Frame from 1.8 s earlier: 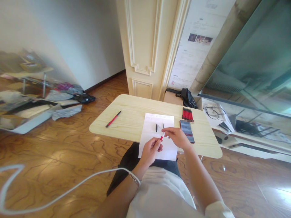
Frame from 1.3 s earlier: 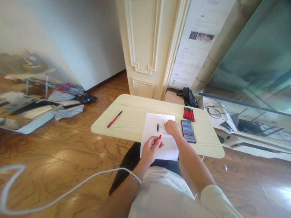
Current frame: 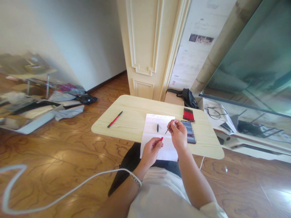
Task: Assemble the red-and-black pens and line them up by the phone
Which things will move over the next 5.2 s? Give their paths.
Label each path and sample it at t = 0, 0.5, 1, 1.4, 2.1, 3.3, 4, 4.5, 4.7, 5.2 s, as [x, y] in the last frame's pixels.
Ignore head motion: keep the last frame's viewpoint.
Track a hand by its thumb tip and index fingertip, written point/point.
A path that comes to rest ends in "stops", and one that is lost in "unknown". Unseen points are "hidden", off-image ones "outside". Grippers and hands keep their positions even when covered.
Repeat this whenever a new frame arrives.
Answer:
black pen grip tip: [158, 128] [158, 128] [158, 128] [158, 128] [158, 128] [158, 128] [159, 128] [166, 124] stops
thin pen refill: [167, 131] [163, 136] hidden hidden [161, 132] [163, 133] [159, 132] [160, 131] [162, 132] [163, 132]
right hand: [173, 122]/[172, 123] [166, 132]/[164, 133] [165, 133]/[165, 133] [163, 134]/[162, 133] [166, 127]/[164, 127] [168, 126]/[166, 125] [158, 126]/[160, 126] [168, 120]/[167, 118] [173, 119]/[172, 117] [171, 120]/[171, 118]

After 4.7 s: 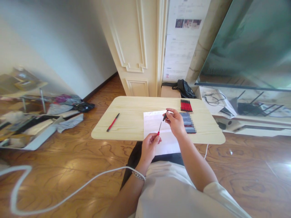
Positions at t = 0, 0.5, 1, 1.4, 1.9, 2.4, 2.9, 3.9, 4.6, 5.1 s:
black pen grip tip: [165, 117] [164, 119] [163, 119] [164, 119] [160, 128] [162, 129] stops
left hand: [160, 137]/[159, 136] [160, 137]/[160, 136] [160, 137]/[159, 137] [160, 137]/[160, 137] [160, 137]/[159, 136] [160, 138]/[163, 139] stops
right hand: [168, 113]/[167, 110] [167, 114]/[166, 112] [166, 114]/[165, 112] [167, 114]/[166, 112] [162, 123]/[161, 119] [164, 126]/[163, 122] [164, 129]/[163, 124] [162, 130]/[164, 132] [163, 131]/[162, 130] [163, 130]/[162, 129]

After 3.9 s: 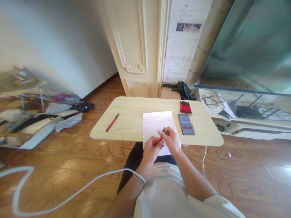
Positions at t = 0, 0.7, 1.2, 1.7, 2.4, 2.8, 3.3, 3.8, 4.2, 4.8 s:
red-and-black pen (red barrel): [161, 139] [161, 138] [161, 139] [160, 138] [161, 139] [158, 134] [163, 131] [168, 116] stops
left hand: [163, 141]/[161, 142] [163, 141]/[161, 142] [163, 141]/[161, 143] [163, 141]/[161, 142] [163, 142]/[161, 143] [160, 137]/[158, 136] [161, 133]/[162, 130] [155, 127]/[155, 124] stops
right hand: [161, 131]/[163, 133] [162, 132]/[162, 132] [163, 132]/[162, 130] [164, 131]/[161, 130] [161, 132]/[161, 134] [163, 133]/[161, 131] [165, 129]/[162, 128] [166, 114]/[164, 116] [162, 116]/[162, 116] [162, 116]/[161, 117]

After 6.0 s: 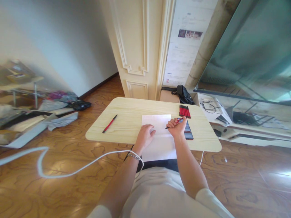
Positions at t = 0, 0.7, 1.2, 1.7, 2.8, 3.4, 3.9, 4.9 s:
red-and-black pen (red barrel): [176, 123] [176, 123] [175, 125] [172, 128] [193, 112] [191, 112] [190, 112] hidden
red-and-black pen: [110, 124] [110, 124] [110, 124] [110, 124] [110, 124] [110, 124] [110, 124] [128, 124]
left hand: [154, 131]/[155, 127] [156, 133]/[156, 129] [169, 135]/[170, 132] [162, 128]/[162, 126] [163, 134]/[162, 132] [162, 135]/[161, 134] [141, 129]/[140, 127] [126, 131]/[126, 133]
right hand: [186, 116]/[178, 122] [184, 116]/[178, 122] [188, 116]/[179, 120] [179, 130]/[179, 128] [195, 117]/[195, 117] [191, 114]/[192, 116] [193, 114]/[193, 116] [172, 137]/[170, 136]

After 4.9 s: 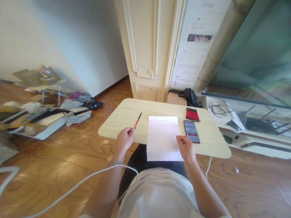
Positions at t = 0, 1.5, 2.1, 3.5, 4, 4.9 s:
red-and-black pen: [136, 124] [161, 135] [161, 137] [161, 145] stops
left hand: [134, 129]/[134, 132] [152, 138]/[152, 142] [159, 134]/[163, 137] [163, 139]/[165, 141] stops
right hand: [179, 138]/[176, 138] [158, 128]/[163, 128] [162, 129]/[159, 132] [165, 130]/[163, 129] [166, 130]/[163, 130] [164, 132]/[163, 131]

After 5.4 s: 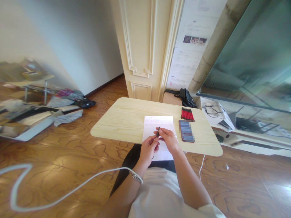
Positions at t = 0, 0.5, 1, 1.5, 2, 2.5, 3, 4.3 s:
red-and-black pen: [156, 145] [155, 147] [150, 149] [151, 148] [153, 148] [153, 149] [155, 149] [160, 147]
thin pen refill: hidden hidden [152, 134] [152, 133] [154, 135] [154, 135] [164, 127] [163, 128]
left hand: [159, 139]/[160, 138] [158, 139]/[159, 139] [153, 140]/[153, 140] [153, 139]/[154, 139] [156, 140]/[156, 141] [156, 139]/[156, 141] [159, 141]/[160, 141] [162, 142]/[158, 142]
right hand: [160, 131]/[157, 129] [161, 129]/[158, 128] [155, 127]/[157, 125] [156, 128]/[155, 131] [160, 128]/[161, 131] [159, 130]/[158, 134] [165, 126]/[165, 130] [163, 135]/[160, 135]

